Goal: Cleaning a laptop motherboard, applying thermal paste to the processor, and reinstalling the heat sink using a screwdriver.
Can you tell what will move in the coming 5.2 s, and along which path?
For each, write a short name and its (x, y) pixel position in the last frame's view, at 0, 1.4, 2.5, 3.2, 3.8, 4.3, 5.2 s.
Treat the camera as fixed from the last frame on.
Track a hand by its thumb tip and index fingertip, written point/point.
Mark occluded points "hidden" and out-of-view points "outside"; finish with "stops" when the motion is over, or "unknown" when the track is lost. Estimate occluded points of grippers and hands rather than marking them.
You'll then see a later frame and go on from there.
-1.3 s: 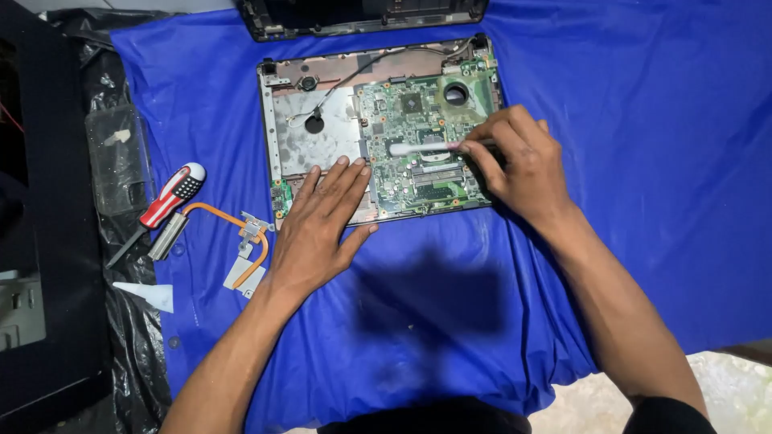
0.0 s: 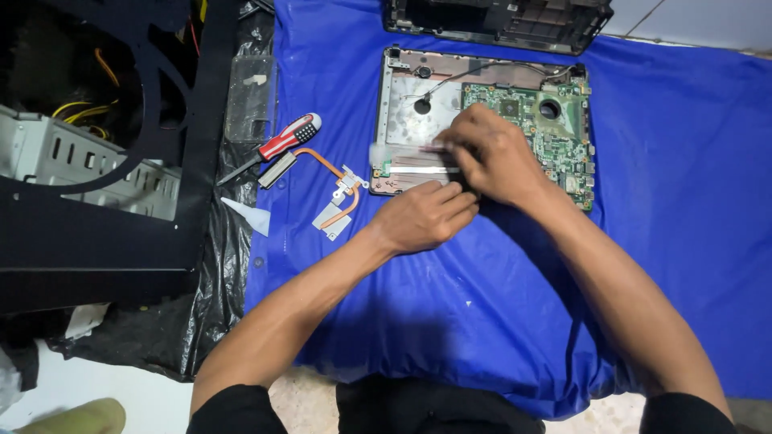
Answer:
white and pink toothbrush: (422, 152) (578, 129) (580, 131) (578, 129) (577, 127) (579, 128) (584, 129)
thin black antenna cable: (449, 80) (449, 80) (440, 59) (439, 63) (438, 64) (434, 64) (443, 67)
left hand: (471, 211)/(473, 207) (473, 198)/(485, 196) (399, 52)/(409, 50) (399, 68)/(412, 66) (400, 80)/(414, 72) (400, 68)/(427, 56) (410, 72)/(434, 57)
right hand: (451, 144)/(445, 141) (604, 149)/(595, 131) (606, 149)/(599, 132) stops

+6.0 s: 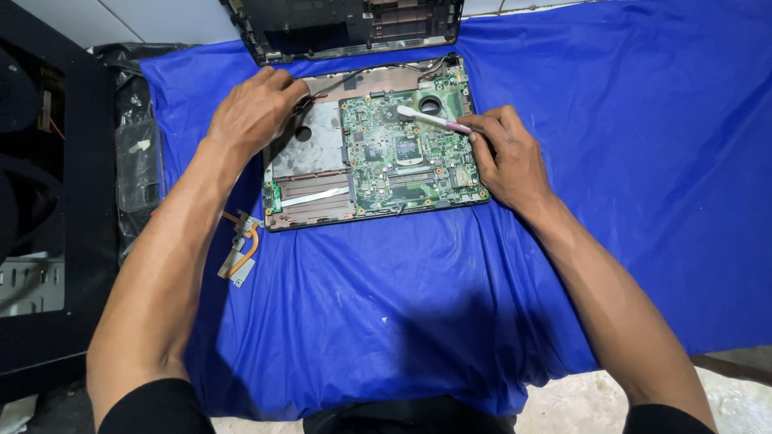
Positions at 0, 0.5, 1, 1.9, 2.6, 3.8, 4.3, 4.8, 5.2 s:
white and pink toothbrush: (444, 122) (443, 122) (441, 121) (440, 121) (441, 122) (441, 125) (407, 128) (363, 150) (364, 133)
left hand: (284, 101)/(298, 88) (288, 97)/(306, 84) (283, 96)/(299, 86) (275, 118)/(288, 106) (266, 99)/(269, 94) (263, 128)/(270, 111) (320, 204)/(325, 173) stops
right hand: (476, 134)/(462, 119) (474, 134)/(459, 120) (471, 133)/(459, 119) (472, 134)/(458, 119) (474, 135)/(460, 120) (477, 139)/(459, 126) (440, 146)/(422, 134) (374, 200)/(368, 169) (374, 173)/(368, 144)

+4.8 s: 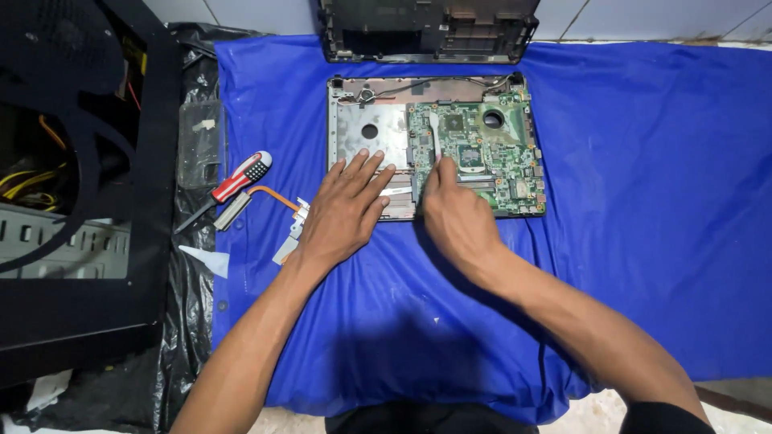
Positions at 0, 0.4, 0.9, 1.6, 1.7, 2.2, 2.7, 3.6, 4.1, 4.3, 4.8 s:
white and pink toothbrush: (438, 152) (442, 135) (453, 119) (502, 150) (504, 139) (524, 163) (478, 179) stops
left hand: (390, 196)/(397, 167) (389, 198)/(397, 168) (389, 198)/(398, 166) (391, 196)/(400, 165) (391, 195)/(400, 165) (391, 195)/(400, 164) (391, 194)/(400, 163) (359, 193)/(358, 185) (351, 194)/(349, 190) stops
right hand: (443, 201)/(439, 170) (447, 175)/(443, 146) (451, 149)/(459, 131) (533, 150)/(509, 145) (542, 142)/(520, 137) (563, 141)/(563, 153) (508, 160)/(515, 169) (512, 154)/(515, 165) stops

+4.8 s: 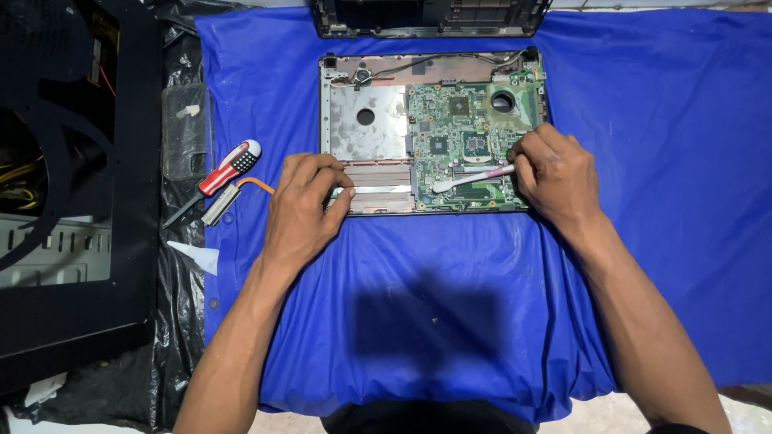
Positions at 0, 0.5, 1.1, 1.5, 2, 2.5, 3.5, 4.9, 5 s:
white and pink toothbrush: (484, 176) (484, 176) (484, 176) (477, 165) (499, 156) (510, 134) (526, 157) (502, 196) (505, 185)
left hand: (348, 186)/(345, 185) (370, 187)/(370, 186) (386, 192)/(395, 183) (344, 172)/(339, 143) stops
right hand: (522, 146)/(520, 158) (521, 147)/(520, 159) (521, 146)/(519, 157) (488, 156)/(507, 155) (512, 152)/(533, 153) (531, 133)/(540, 132) (561, 127)/(576, 145) (518, 154)/(544, 167) (522, 138)/(547, 151)

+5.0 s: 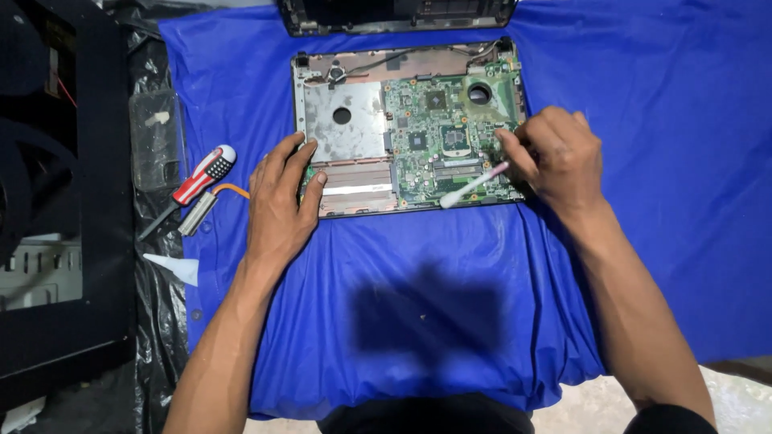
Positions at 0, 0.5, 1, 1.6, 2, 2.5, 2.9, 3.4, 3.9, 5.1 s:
white and pink toothbrush: (485, 178) (476, 159) (467, 153) (471, 115) (431, 137) (418, 112) (417, 119) (433, 107) (438, 113) (562, 88)
right hand: (499, 130)/(524, 143) (489, 128)/(518, 140) (484, 129)/(515, 146) (490, 135)/(491, 124) (442, 176)/(436, 157) (420, 148)/(422, 129) (417, 159)/(419, 144) (433, 141)/(438, 132) (457, 144)/(451, 128) (594, 99)/(576, 83)

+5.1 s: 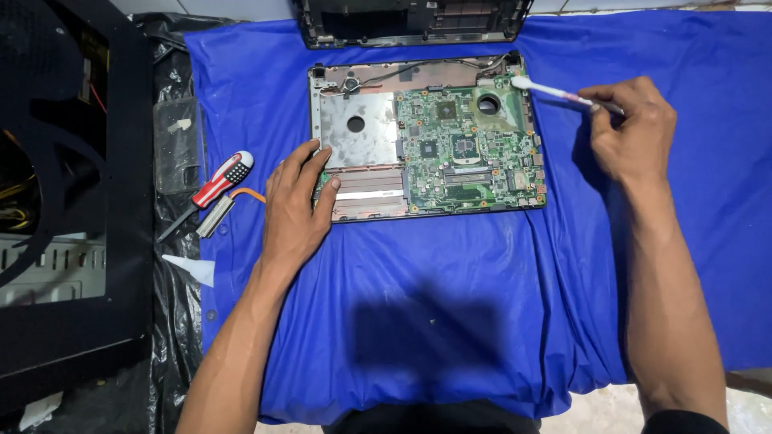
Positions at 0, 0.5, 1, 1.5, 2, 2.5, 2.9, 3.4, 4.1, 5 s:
white and pink toothbrush: (569, 96) (575, 136) (548, 139) (591, 147) (574, 143) (564, 145) (550, 148) (536, 139) (520, 142) (509, 121)
right hand: (602, 107)/(584, 92) (601, 108)/(614, 128) (566, 110)/(590, 131) (620, 112)/(637, 125) (591, 107)/(615, 125) (576, 112)/(600, 129) (560, 116)/(586, 135) (546, 112)/(577, 130) (526, 131)/(552, 130) (522, 119)/(537, 120)

